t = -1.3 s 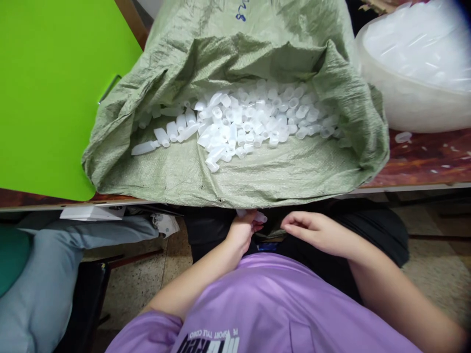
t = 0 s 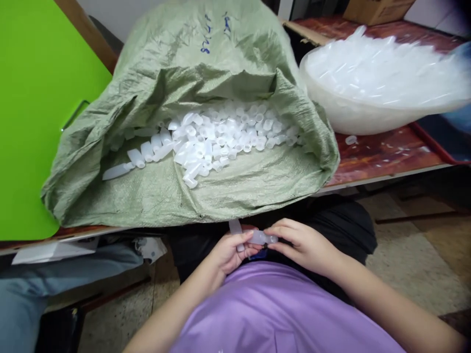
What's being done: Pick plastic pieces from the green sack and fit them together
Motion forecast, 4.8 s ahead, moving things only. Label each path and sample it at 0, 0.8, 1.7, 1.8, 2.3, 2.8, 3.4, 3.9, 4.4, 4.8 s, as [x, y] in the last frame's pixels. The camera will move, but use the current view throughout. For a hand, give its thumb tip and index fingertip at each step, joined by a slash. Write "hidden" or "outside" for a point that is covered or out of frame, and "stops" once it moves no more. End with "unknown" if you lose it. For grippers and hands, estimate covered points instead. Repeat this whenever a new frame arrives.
bunch of small translucent plastic bottles: [247, 236] [252, 235] [249, 228] [249, 227] [248, 224] [247, 234] [245, 227] stops
small translucent plastic cap: hidden hidden hidden hidden [249, 148] [269, 235] [259, 229] stops
left hand: [252, 234]/[256, 233] [253, 230]/[254, 230] [251, 218]/[250, 214] [251, 217]/[250, 214] [253, 228]/[255, 229] [249, 225]/[251, 219] [240, 218]/[247, 221] [241, 219]/[247, 223] [243, 218]/[243, 220] [242, 218]/[243, 221]
right hand: [274, 245]/[263, 237] [266, 236]/[268, 244] [260, 222]/[260, 215] [263, 229]/[263, 226] [246, 153]/[251, 144] [269, 239]/[259, 232] [262, 234]/[254, 229] [257, 231]/[255, 229] [259, 236]/[253, 231] [255, 234]/[253, 227]

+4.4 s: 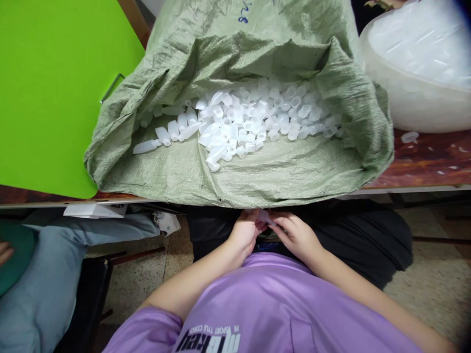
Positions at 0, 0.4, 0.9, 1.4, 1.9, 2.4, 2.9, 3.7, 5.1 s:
small translucent plastic cap: hidden hidden hidden hidden hidden hidden [290, 133] [297, 170] hidden
left hand: [260, 207]/[260, 210] [259, 207]/[259, 211] [257, 208]/[258, 212] [261, 210]/[260, 211] [262, 208]/[261, 210] [251, 209]/[257, 206] [213, 202]/[223, 198] [143, 139]/[154, 128] [157, 127]/[182, 118]
right hand: [274, 228]/[268, 222] [270, 225]/[269, 219] [269, 223]/[268, 219] [268, 229]/[272, 230] [265, 221]/[265, 236] [288, 230]/[287, 231] [285, 139]/[290, 131] [293, 178]/[293, 163] unknown

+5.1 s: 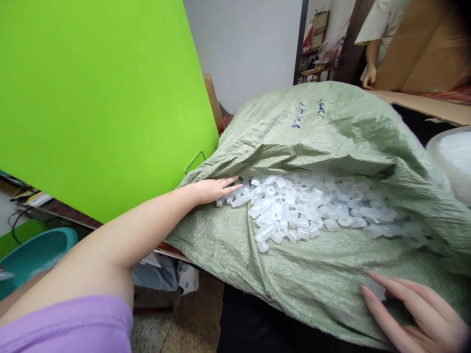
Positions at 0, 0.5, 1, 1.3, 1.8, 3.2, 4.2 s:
bunch of small translucent plastic bottles: [230, 196] [234, 199] [234, 197] [249, 236] [330, 351] outside outside
small translucent plastic cap: hidden [374, 289] [382, 291] [388, 292] [366, 340] outside outside
left hand: [219, 191]/[241, 186] [228, 202]/[243, 190] [229, 204]/[234, 190] [248, 242]/[253, 216] outside/[343, 307] outside outside

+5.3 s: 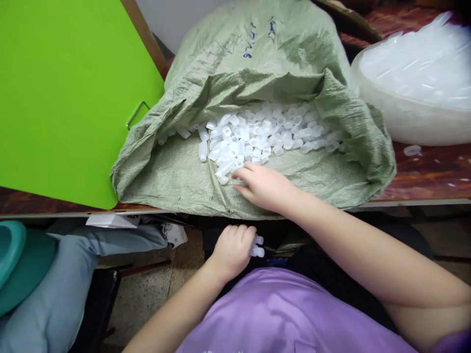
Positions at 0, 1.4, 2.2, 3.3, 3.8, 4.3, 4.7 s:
bunch of small translucent plastic bottles: [257, 246] [257, 249] [261, 244] [255, 229] [264, 242] [261, 237] [267, 248]
small translucent plastic cap: [238, 179] [277, 248] [276, 243] hidden hidden hidden hidden
small translucent plastic cap: hidden hidden hidden hidden [276, 150] [288, 214] [298, 249]
left hand: [249, 241]/[254, 231] [256, 256]/[263, 246] [255, 248]/[260, 239] [247, 232]/[254, 221] [263, 248]/[266, 233] [272, 251]/[275, 237] [270, 249]/[278, 258]
right hand: [238, 185]/[237, 178] [281, 252]/[274, 254] [276, 251]/[273, 241] [311, 229]/[303, 229] [274, 157]/[276, 147] [292, 219]/[278, 207] [301, 256]/[290, 244]

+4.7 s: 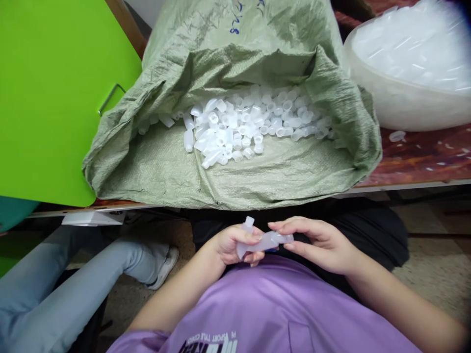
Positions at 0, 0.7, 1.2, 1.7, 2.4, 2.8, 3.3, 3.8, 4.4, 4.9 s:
bunch of small translucent plastic bottles: [256, 239] [258, 232] [258, 234] [259, 234] [259, 230] [251, 233] [261, 246] [264, 237] [262, 241] [261, 243]
small translucent plastic cap: [286, 238] [279, 235] [279, 238] [274, 237] hidden hidden hidden hidden hidden hidden
small translucent plastic cap: hidden hidden hidden hidden [251, 150] [252, 161] [276, 246] [276, 236] [272, 241] [271, 242]
left hand: [259, 240]/[266, 248] [268, 243]/[268, 238] [270, 245]/[269, 240] [269, 243]/[267, 238] [266, 237]/[260, 233] [262, 241]/[254, 236] [277, 273]/[269, 262] [279, 262]/[266, 247] [277, 262]/[263, 251] [270, 262]/[262, 254]
right hand: [289, 245]/[278, 234] [281, 244]/[273, 230] [281, 242]/[277, 242] [271, 230]/[277, 247] [252, 158]/[251, 150] [252, 172]/[244, 160] [287, 255]/[271, 251] [276, 243]/[270, 234] [271, 247]/[270, 243] [269, 250]/[269, 247]

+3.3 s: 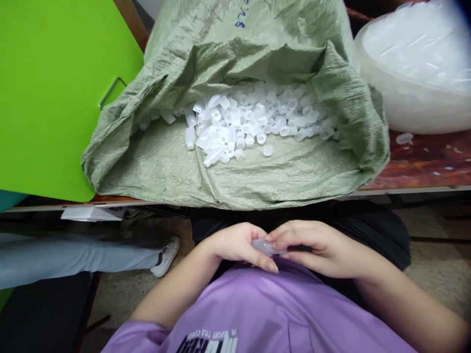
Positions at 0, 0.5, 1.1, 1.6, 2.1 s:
bunch of small translucent plastic bottles: [262, 246] [265, 238] [263, 241] [261, 243] [267, 220]
small translucent plastic cap: [277, 247] [277, 236] [273, 242] [272, 242] hidden
left hand: [277, 275]/[269, 263] [280, 263]/[266, 247] [278, 263]/[263, 251] [271, 262]/[262, 255] [278, 238]/[272, 219]
right hand: [288, 257]/[273, 252] [276, 244]/[271, 234] [272, 247]/[270, 244] [269, 250]/[269, 247] [278, 217]/[276, 210]

